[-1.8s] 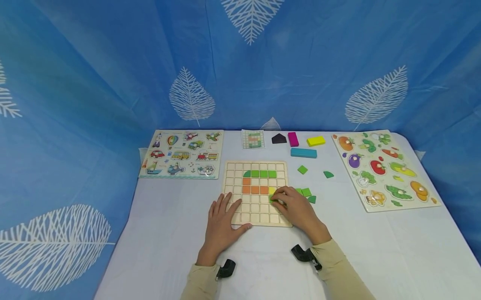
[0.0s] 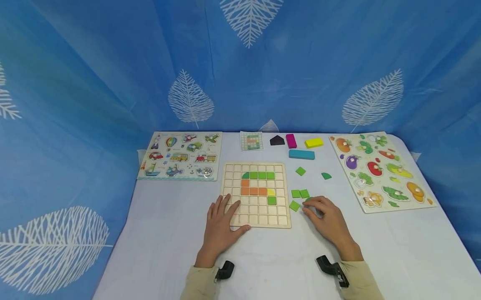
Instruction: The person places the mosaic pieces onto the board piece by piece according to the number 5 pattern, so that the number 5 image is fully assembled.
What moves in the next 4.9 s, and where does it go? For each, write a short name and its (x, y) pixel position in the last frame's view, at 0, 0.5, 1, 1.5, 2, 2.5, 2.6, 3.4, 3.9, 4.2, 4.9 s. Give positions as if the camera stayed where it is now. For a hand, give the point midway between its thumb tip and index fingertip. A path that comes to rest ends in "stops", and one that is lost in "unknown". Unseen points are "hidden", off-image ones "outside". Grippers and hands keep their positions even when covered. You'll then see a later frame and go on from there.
light green square tile: (295, 206) (296, 206) (282, 208) (272, 209) stops
dark green quarter-circle tile: (310, 200) (310, 200) (310, 200) (310, 200) (310, 200) (310, 200) (311, 200) (320, 196) (318, 198) (294, 203) (273, 220)
right hand: (304, 208) (299, 213) (285, 215) (274, 215) (277, 213) (310, 200) (311, 200) (323, 195) (318, 198) (295, 205) (272, 223)

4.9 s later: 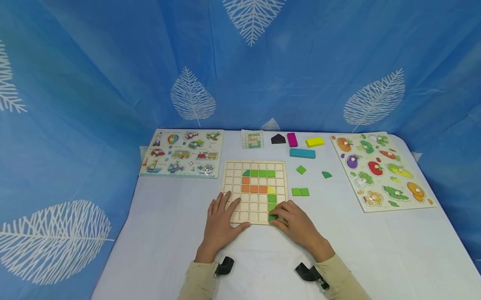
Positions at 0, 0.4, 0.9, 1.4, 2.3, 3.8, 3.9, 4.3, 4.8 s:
light green square tile: (305, 192) (305, 192) (305, 192) (305, 192) (264, 216) stops
light green square tile: (296, 192) (296, 192) (296, 192) (296, 192) (296, 192) (287, 197) (281, 199) (255, 216) (253, 216)
right hand: (272, 221) (271, 220) (293, 202) (307, 194) (263, 221) (288, 200) (283, 203) (255, 222) (255, 223)

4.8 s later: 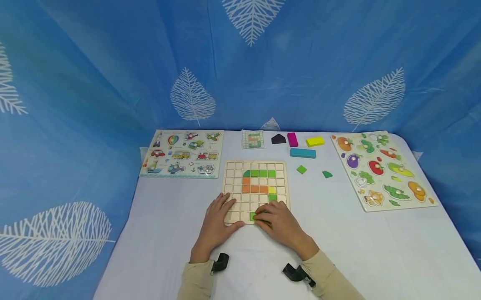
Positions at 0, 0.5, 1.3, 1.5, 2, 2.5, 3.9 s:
dark green quarter-circle tile: (327, 174) (327, 174) (317, 179) (316, 180) (253, 217) (246, 217) (246, 216)
light green square tile: (301, 169) (301, 169) (301, 169) (301, 169) (301, 169) (301, 169) (279, 182)
right hand: (256, 223) (321, 180) (319, 178) (318, 179) (254, 218) (243, 220) (280, 185)

